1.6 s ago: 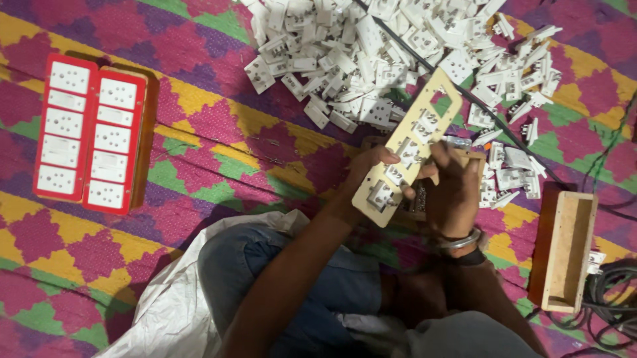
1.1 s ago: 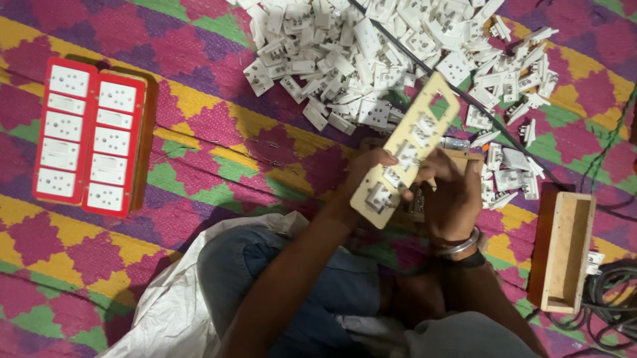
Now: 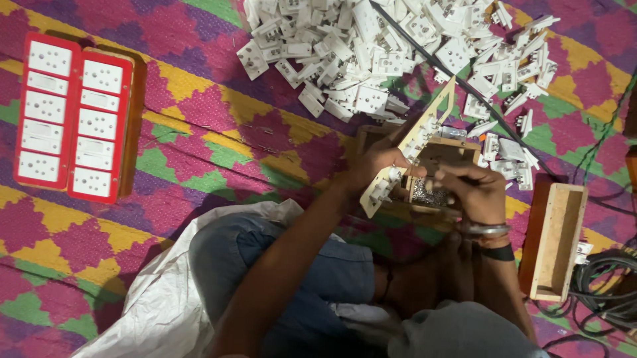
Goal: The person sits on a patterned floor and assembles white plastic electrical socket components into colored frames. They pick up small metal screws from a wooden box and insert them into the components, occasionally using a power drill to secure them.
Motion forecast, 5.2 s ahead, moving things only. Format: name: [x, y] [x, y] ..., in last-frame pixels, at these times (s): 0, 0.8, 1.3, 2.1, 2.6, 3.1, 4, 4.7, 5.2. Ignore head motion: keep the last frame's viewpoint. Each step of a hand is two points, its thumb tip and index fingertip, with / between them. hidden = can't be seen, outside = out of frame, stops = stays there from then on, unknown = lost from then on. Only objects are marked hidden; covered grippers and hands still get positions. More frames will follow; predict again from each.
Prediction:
left hand: [420, 169]/[430, 139] [417, 174]/[433, 123] [414, 175]/[432, 126] [415, 172]/[431, 130] [408, 145]/[415, 122] [407, 155]/[416, 130] [404, 155]/[414, 128] [407, 163]/[422, 135] [408, 160]/[421, 134]
right hand: [443, 176]/[442, 169] [450, 129]/[449, 124] [446, 124]/[453, 123] [467, 131]/[475, 129] [422, 185]/[421, 172] [420, 187]/[421, 180] [431, 132]/[431, 127] [441, 126]/[453, 125] [440, 131]/[445, 126]

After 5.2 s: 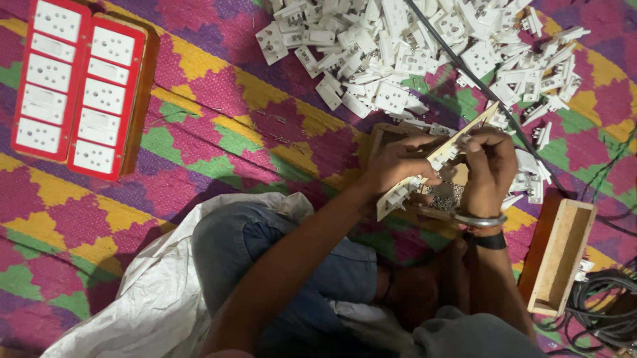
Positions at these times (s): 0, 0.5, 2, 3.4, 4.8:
blue switchboard faceplate with cream back: [436, 161] [436, 161] [438, 165] [444, 159] [397, 139]
left hand: [430, 172]/[446, 145] [433, 175]/[445, 140] [434, 183]/[447, 144] [428, 189]/[465, 155] [407, 164]/[410, 104]
right hand: [469, 144]/[476, 140] [451, 152]/[461, 143] [472, 142]/[484, 144] [515, 148]/[510, 152] [603, 189]/[601, 176]

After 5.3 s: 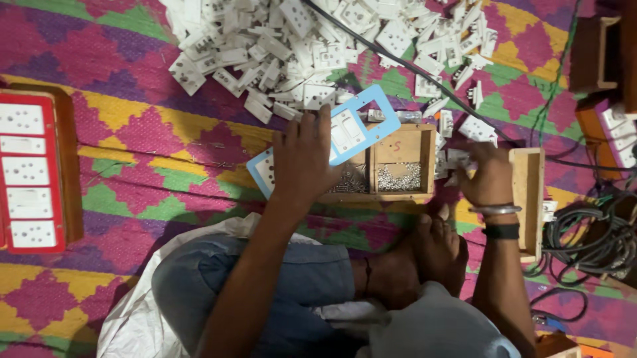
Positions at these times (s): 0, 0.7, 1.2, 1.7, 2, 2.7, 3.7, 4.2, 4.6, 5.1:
blue switchboard faceplate with cream back: [323, 142] [335, 157] [331, 159] [315, 140] [313, 143] [316, 148] [313, 148] [322, 152] [324, 152] [299, 134]
white five-pin socket: [458, 159] [412, 143] [381, 138] [360, 115] [357, 117] [360, 124] [356, 125] [366, 130] [367, 128] [336, 100]
left hand: [339, 157]/[323, 104] [346, 175]/[340, 121] [343, 175]/[335, 120] [336, 150]/[313, 100] [331, 157]/[311, 105] [340, 156]/[316, 110] [333, 155]/[313, 111] [329, 162]/[325, 115] [335, 166]/[327, 116] [314, 145]/[289, 97]
right hand: [459, 167]/[461, 139] [411, 147]/[417, 134] [388, 134]/[400, 127] [333, 193]/[340, 175] [346, 192]/[342, 187] [348, 191]/[354, 181] [370, 170]/[375, 168] [388, 144]/[389, 140] [385, 140]/[396, 132] [331, 179]/[330, 162]

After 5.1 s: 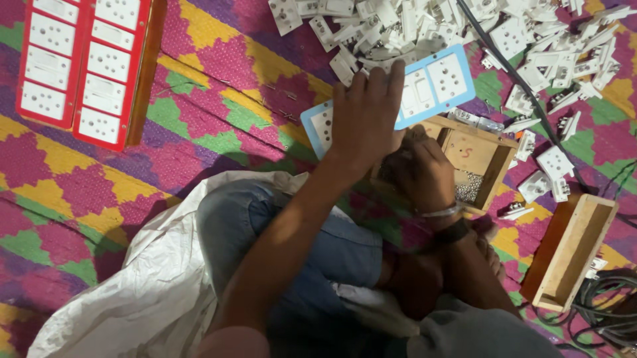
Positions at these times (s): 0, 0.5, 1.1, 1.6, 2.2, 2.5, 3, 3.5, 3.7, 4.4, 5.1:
blue switchboard faceplate with cream back: [388, 102] [384, 109] [399, 144] [417, 146] [418, 148] [418, 150] [429, 144] [425, 137] [421, 138] [421, 144] [421, 146]
white five-pin socket: [447, 78] [447, 87] [464, 134] [479, 144] [484, 146] [489, 146] [482, 119] [475, 91] [476, 92] [481, 98] [480, 99]
left hand: [397, 119]/[396, 60] [405, 125]/[399, 66] [412, 164]/[423, 107] [414, 153]/[443, 110] [420, 150]/[445, 110] [436, 166]/[483, 137] [433, 155]/[474, 91] [433, 142]/[456, 77] [432, 140]/[458, 75] [431, 138]/[459, 88] [422, 138]/[456, 106]
right hand: [398, 160]/[403, 141] [395, 167]/[390, 161] [485, 161]/[487, 149] [489, 138]/[490, 133] [498, 131]/[507, 127] [506, 144]/[503, 132] [486, 168]/[487, 157] [450, 192]/[451, 185] [449, 188]/[452, 178] [497, 119]/[493, 116] [491, 119]/[495, 115]

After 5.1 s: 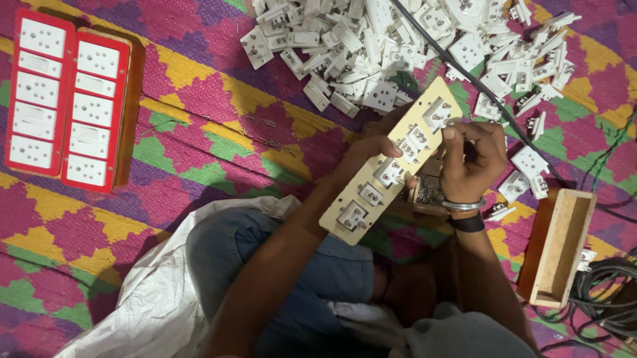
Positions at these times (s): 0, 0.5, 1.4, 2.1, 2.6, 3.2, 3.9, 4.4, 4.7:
blue switchboard faceplate with cream back: [391, 161] [392, 164] [378, 161] [377, 156] [382, 152] [394, 180] stops
white five-pin socket: [437, 114] [438, 117] [416, 107] [413, 101] [419, 99] [436, 145] stops
left hand: [390, 154]/[419, 122] [393, 152]/[426, 152] [380, 142]/[417, 135] [377, 138]/[407, 114] [386, 136]/[405, 94] [411, 173]/[428, 128] [413, 178]/[436, 133] [412, 175]/[433, 131] [413, 172]/[431, 133]
right hand: [451, 131]/[454, 126] [448, 135]/[455, 131] [458, 161]/[450, 125] [484, 150]/[455, 148] [434, 159]/[434, 152] [455, 139]/[456, 133] [454, 145]/[455, 138] [447, 144]/[450, 137] [454, 138]/[459, 129]

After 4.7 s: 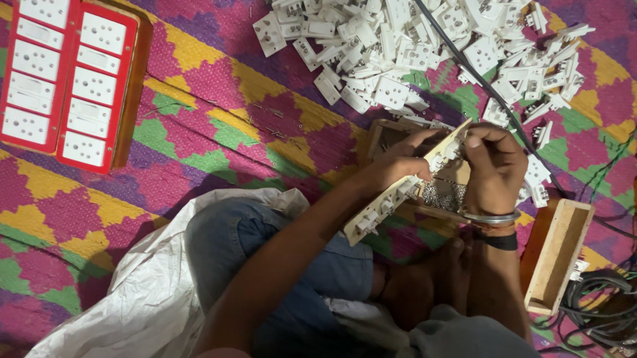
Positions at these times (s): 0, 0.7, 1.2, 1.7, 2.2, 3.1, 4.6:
blue switchboard faceplate with cream back: [408, 182] [404, 180] [402, 170] [403, 173] [406, 177] [405, 180] [409, 189]
white five-pin socket: [453, 149] [446, 145] [448, 133] [450, 136] [450, 145] [445, 145] [453, 157]
left hand: [427, 171]/[446, 133] [423, 171]/[439, 129] [421, 170]/[441, 115] [423, 168]/[439, 120] [422, 174]/[444, 130] [423, 169]/[439, 130] [427, 185]/[442, 141]
right hand: [471, 139]/[476, 131] [473, 133]/[465, 133] [451, 182]/[454, 173] [436, 194]/[433, 188] [470, 140]/[470, 134] [462, 138]/[467, 132] [468, 145]/[484, 143]

